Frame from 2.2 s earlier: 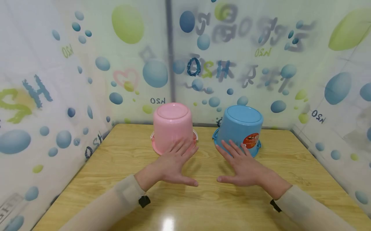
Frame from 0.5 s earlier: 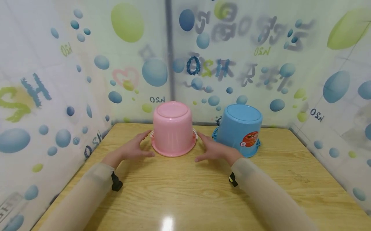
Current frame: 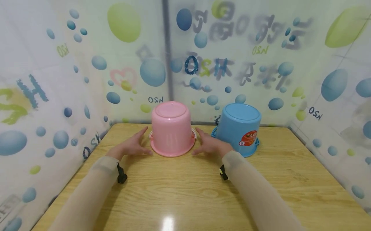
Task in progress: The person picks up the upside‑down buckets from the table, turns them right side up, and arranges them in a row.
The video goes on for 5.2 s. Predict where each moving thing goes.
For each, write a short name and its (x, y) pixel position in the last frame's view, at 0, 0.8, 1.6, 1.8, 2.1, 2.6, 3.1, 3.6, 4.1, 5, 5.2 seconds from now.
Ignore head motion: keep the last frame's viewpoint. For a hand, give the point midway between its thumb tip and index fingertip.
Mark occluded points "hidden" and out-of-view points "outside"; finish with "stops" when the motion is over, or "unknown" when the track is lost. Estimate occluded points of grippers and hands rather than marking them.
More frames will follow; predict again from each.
pink plastic bucket: (172, 129) (171, 129) (170, 128) (169, 126) (169, 126) (170, 124) (170, 116) (172, 115) (171, 121) (173, 126) (173, 127)
left hand: (147, 139) (153, 138) (151, 138) (150, 137) (149, 137) (147, 135) (145, 128) (143, 123) (146, 124) (147, 122) (148, 121)

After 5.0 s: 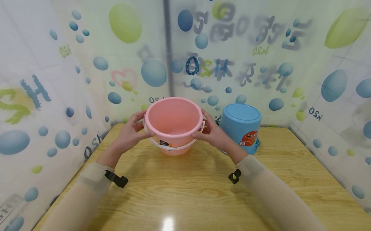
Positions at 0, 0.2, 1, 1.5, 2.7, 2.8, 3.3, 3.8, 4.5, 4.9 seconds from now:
left hand: (149, 122) (149, 121) (155, 118) (155, 116) (152, 113) (151, 113) (149, 112) (154, 110) (196, 140) (210, 145)
right hand: (194, 120) (195, 119) (194, 114) (193, 111) (192, 109) (192, 109) (194, 108) (197, 115) (219, 143) (243, 146)

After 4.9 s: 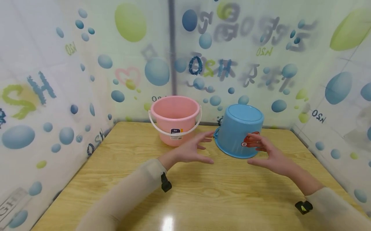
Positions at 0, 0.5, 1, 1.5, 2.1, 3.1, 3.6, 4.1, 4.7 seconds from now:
blue plastic bucket: (241, 132) (241, 132) (241, 132) (239, 131) (235, 130) (238, 125) (238, 120) (236, 128) (237, 126)
left hand: (212, 145) (215, 138) (218, 137) (218, 137) (214, 136) (215, 130) (216, 124) (215, 123) (213, 121)
right hand: (245, 146) (259, 147) (256, 143) (253, 143) (249, 142) (256, 137) (257, 131) (257, 128) (260, 125)

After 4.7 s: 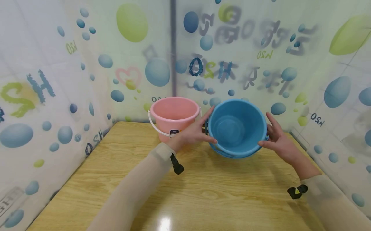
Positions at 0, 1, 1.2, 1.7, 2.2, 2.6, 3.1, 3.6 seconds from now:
left hand: (213, 123) (213, 117) (214, 116) (215, 114) (215, 112) (214, 114) (217, 113) (217, 111)
right hand: (259, 127) (260, 124) (260, 124) (260, 119) stops

